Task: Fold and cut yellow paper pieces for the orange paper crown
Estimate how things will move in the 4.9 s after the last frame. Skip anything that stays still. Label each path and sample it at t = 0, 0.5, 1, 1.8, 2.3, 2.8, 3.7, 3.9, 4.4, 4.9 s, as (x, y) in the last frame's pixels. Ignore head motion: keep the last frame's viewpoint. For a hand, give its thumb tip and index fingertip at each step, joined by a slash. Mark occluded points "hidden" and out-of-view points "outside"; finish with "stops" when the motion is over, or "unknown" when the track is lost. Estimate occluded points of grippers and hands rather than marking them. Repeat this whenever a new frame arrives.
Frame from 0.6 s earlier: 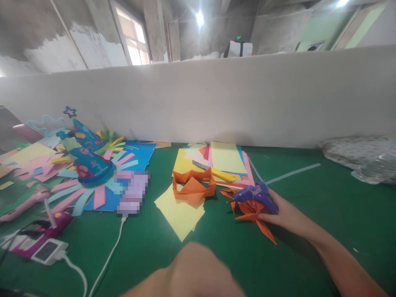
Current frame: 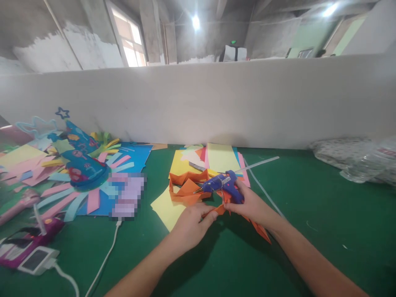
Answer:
blue hot glue gun: (224, 183) (224, 178) (220, 180) (234, 180) (228, 204) stops
small folded orange paper piece: (219, 210) (211, 198) (208, 196) (190, 190) (186, 194) stops
left hand: (217, 212)/(219, 223) (214, 207)/(208, 223) (213, 205)/(210, 219) (195, 191)/(189, 195) (186, 188)/(179, 196) (189, 192)/(183, 200) stops
right hand: (224, 203)/(222, 181) (216, 197)/(223, 186) (211, 200)/(220, 189) (226, 194)/(230, 206) (222, 216)/(222, 218) (222, 214)/(224, 219) (223, 214)/(235, 231) (223, 214)/(235, 231) (222, 214)/(236, 230) (222, 214)/(234, 227)

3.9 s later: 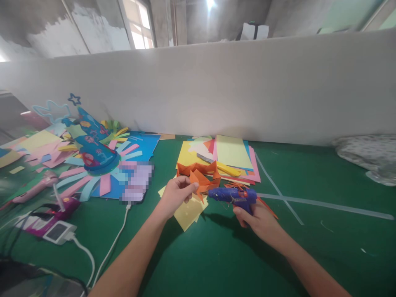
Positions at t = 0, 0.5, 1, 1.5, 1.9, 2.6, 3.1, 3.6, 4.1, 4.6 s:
blue hot glue gun: (236, 196) (236, 197) (237, 198) (236, 199) (237, 200) (272, 173) (294, 179) (289, 186) stops
orange paper crown: (199, 175) (199, 175) (199, 175) (199, 175) (199, 175) (199, 175) (199, 175) (199, 175) (199, 175) (196, 157)
small folded orange paper piece: (196, 186) (196, 187) (197, 186) (196, 187) (196, 186) (195, 183) (203, 183) (222, 196) (243, 194) (243, 194)
left hand: (200, 183)/(191, 191) (200, 183)/(191, 191) (199, 183)/(191, 190) (200, 183)/(190, 191) (200, 184)/(190, 190) (197, 178)/(191, 186) (204, 188)/(200, 183) (218, 205)/(216, 196) (198, 185)/(200, 188) (172, 174)/(177, 182)
right hand: (232, 206)/(243, 224) (231, 206)/(244, 223) (231, 207)/(242, 220) (231, 207)/(237, 219) (230, 209)/(241, 221) (255, 187)/(263, 204) (289, 182)/(295, 197) (248, 195)/(247, 186) (234, 186)/(229, 173) (216, 163)/(215, 164)

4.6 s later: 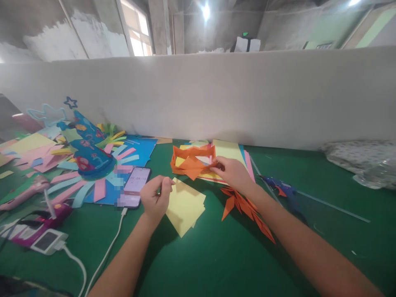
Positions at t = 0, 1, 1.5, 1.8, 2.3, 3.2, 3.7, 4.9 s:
orange paper crown: (194, 162) (198, 152) stops
stack of pale yellow paper squares: (184, 207) (191, 207) (193, 206) (198, 209) (201, 209) (204, 209) (203, 210) (199, 220)
pale yellow paper square: hidden hidden hidden hidden hidden (204, 206) (204, 202) (196, 198)
left hand: (169, 179)/(175, 187) (190, 217)/(188, 188) (198, 203)/(182, 187) (195, 204)/(183, 189) (196, 205)/(196, 191) (201, 209)/(199, 189) (197, 195)/(193, 194) (195, 194)/(197, 187)
right hand: (212, 167)/(212, 168) (236, 204)/(219, 197) (205, 228)/(200, 207) (212, 217)/(206, 202) (214, 212)/(207, 200) (218, 208)/(215, 185) (222, 198)/(226, 188) (199, 206)/(197, 188)

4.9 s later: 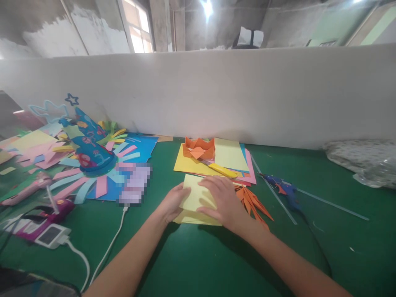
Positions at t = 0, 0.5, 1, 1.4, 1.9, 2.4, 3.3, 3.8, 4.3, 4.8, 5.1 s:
pale yellow paper square: (197, 195) (201, 187) (207, 188) (205, 185) (216, 186) (216, 186) (216, 187) (203, 190) (200, 194) stops
left hand: (195, 190)/(197, 184) (191, 188)/(194, 180) (199, 189)/(202, 189) (196, 185)/(192, 189) (206, 194)/(201, 195) (206, 197)/(201, 196) (206, 200)/(208, 190) (195, 198)/(198, 188) (193, 203)/(196, 195) (192, 205)/(196, 202) (192, 205)/(195, 204)
right hand: (199, 203)/(198, 185) (208, 198)/(202, 203) (213, 189)/(216, 195) (220, 184)/(229, 176) (210, 190)/(208, 183) (210, 189)/(210, 182) (213, 187)/(210, 182) (210, 195)/(204, 196) (202, 203)/(195, 197) stops

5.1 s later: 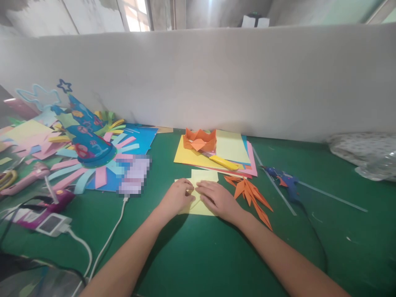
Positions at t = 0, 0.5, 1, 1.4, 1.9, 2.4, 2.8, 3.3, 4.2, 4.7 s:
pale yellow paper square: (199, 186) (199, 185) (199, 190) (200, 205) stops
left hand: (193, 197)/(196, 195) (192, 196)/(197, 195) (194, 202)/(199, 199) (196, 211)/(201, 209) (195, 211)/(198, 216) (195, 216)/(194, 205) (195, 218)/(194, 205) (195, 220)/(195, 205) (198, 220)/(195, 203) (199, 222)/(196, 205)
right hand: (202, 196)/(194, 191) (201, 197)/(194, 192) (205, 200)/(197, 198) (208, 213)/(199, 206) (209, 214)/(198, 206) (210, 214)/(199, 207) (210, 214)/(199, 206) (210, 223)/(198, 215) (209, 225)/(198, 216) (209, 229)/(198, 218)

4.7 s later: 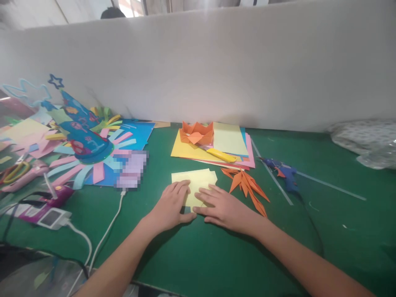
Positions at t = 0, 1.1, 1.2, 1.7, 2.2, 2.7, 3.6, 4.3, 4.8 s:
left hand: (195, 213)/(192, 197) (190, 221)/(191, 197) (190, 224)/(191, 197) (195, 215)/(190, 197) (194, 215)/(199, 214) (193, 227)/(201, 212) (193, 227)/(201, 213) (198, 206)/(203, 206) (198, 206)/(197, 213)
right hand: (205, 219)/(195, 210) (218, 190)/(210, 185) (218, 190)/(210, 185) (214, 200)/(208, 195) (212, 203)/(205, 202) (206, 201)/(194, 192) (204, 201)/(191, 192) (203, 197)/(191, 193) (203, 194)/(194, 190)

